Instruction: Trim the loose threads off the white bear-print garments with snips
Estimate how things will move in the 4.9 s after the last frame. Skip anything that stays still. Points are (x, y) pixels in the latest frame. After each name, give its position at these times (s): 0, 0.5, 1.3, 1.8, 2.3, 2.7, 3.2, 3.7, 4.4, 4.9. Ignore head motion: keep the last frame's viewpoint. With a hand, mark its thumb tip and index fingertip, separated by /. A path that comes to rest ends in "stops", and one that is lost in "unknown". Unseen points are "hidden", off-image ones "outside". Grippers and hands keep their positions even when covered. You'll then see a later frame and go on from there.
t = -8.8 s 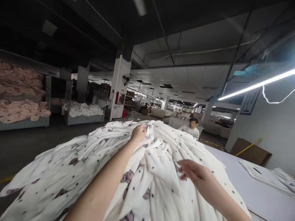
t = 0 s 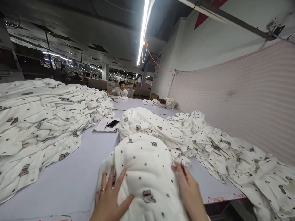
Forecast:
black thread snips: (183, 169) (190, 186) outside outside outside outside outside outside outside outside
bundle of white bear-print garments: (143, 178) (139, 171) (146, 194) (144, 213) (143, 211) (142, 212) (140, 211) (143, 207) (148, 206) (146, 199)
right hand: (173, 167)/(169, 163) (141, 150)/(139, 148) outside/(195, 204) outside/(184, 220) outside outside outside outside outside outside

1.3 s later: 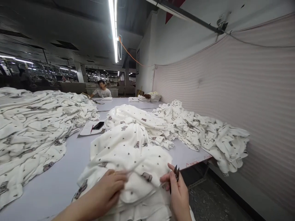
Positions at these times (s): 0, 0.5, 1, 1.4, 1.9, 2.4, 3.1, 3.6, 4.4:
black thread snips: (176, 175) (170, 185) (175, 193) (170, 192) (170, 190) (167, 189) (169, 183) (163, 185) (176, 176)
bundle of white bear-print garments: (131, 169) (130, 180) (128, 178) (128, 178) (126, 178) (128, 175) (131, 173) (130, 170) (130, 167)
left hand: (117, 191)/(123, 191) (139, 203)/(140, 196) (150, 186)/(157, 188) (148, 185)/(155, 190) (146, 184)/(152, 190) (154, 179)/(154, 178) (158, 183)/(157, 180) (156, 180)/(153, 180) (153, 173)/(156, 175)
right hand: (174, 172)/(170, 166) (165, 183)/(162, 177) (171, 192)/(165, 181) (165, 193)/(159, 184) (163, 191)/(160, 184) (161, 184)/(159, 178) (163, 176)/(159, 180) (157, 185)/(154, 183) (172, 174)/(169, 174)

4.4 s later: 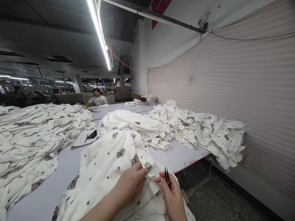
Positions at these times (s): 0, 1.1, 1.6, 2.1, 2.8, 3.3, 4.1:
black thread snips: (167, 178) (159, 197) (160, 209) (155, 214) (155, 187) (150, 185) (160, 188)
bundle of white bear-print garments: (118, 175) (116, 177) (116, 180) (116, 182) (118, 178) (117, 176) (120, 185)
left hand: (143, 178)/(146, 180) (131, 199)/(137, 198) (129, 199)/(136, 199) (126, 199)/(132, 200) (134, 188)/(137, 193) (137, 186)/(138, 192) (84, 142)/(82, 142)
right hand: (163, 177)/(161, 177) (153, 193)/(151, 191) (149, 203)/(145, 206) (147, 211)/(143, 203) (148, 186)/(149, 188) (143, 182)/(143, 188) (153, 186)/(156, 180)

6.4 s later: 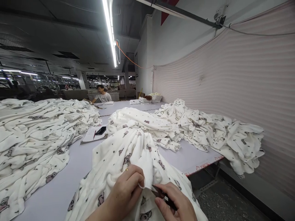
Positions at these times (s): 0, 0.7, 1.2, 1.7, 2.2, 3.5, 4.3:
black thread snips: (163, 196) (163, 176) (159, 177) (157, 183) (164, 182) (153, 181) (150, 187)
bundle of white bear-print garments: (131, 174) (133, 169) (133, 168) (132, 169) (131, 181) (129, 170) (130, 171)
left hand: (138, 182)/(141, 190) (144, 172)/(143, 172) (145, 175)/(146, 175) (147, 177)/(146, 178) unknown
right hand: (157, 196)/(154, 188) (156, 172)/(156, 173) (152, 172)/(151, 176) (148, 177)/(145, 176) (159, 185)/(161, 178) (144, 177)/(145, 176) (143, 184)/(141, 183)

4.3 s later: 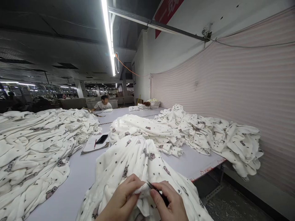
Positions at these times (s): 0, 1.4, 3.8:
black thread snips: (159, 193) (164, 209) hidden
left hand: (141, 190)/(148, 194) (130, 202)/(136, 204) (138, 195)/(140, 198)
right hand: (153, 190)/(150, 190) (155, 211)/(152, 202) unknown

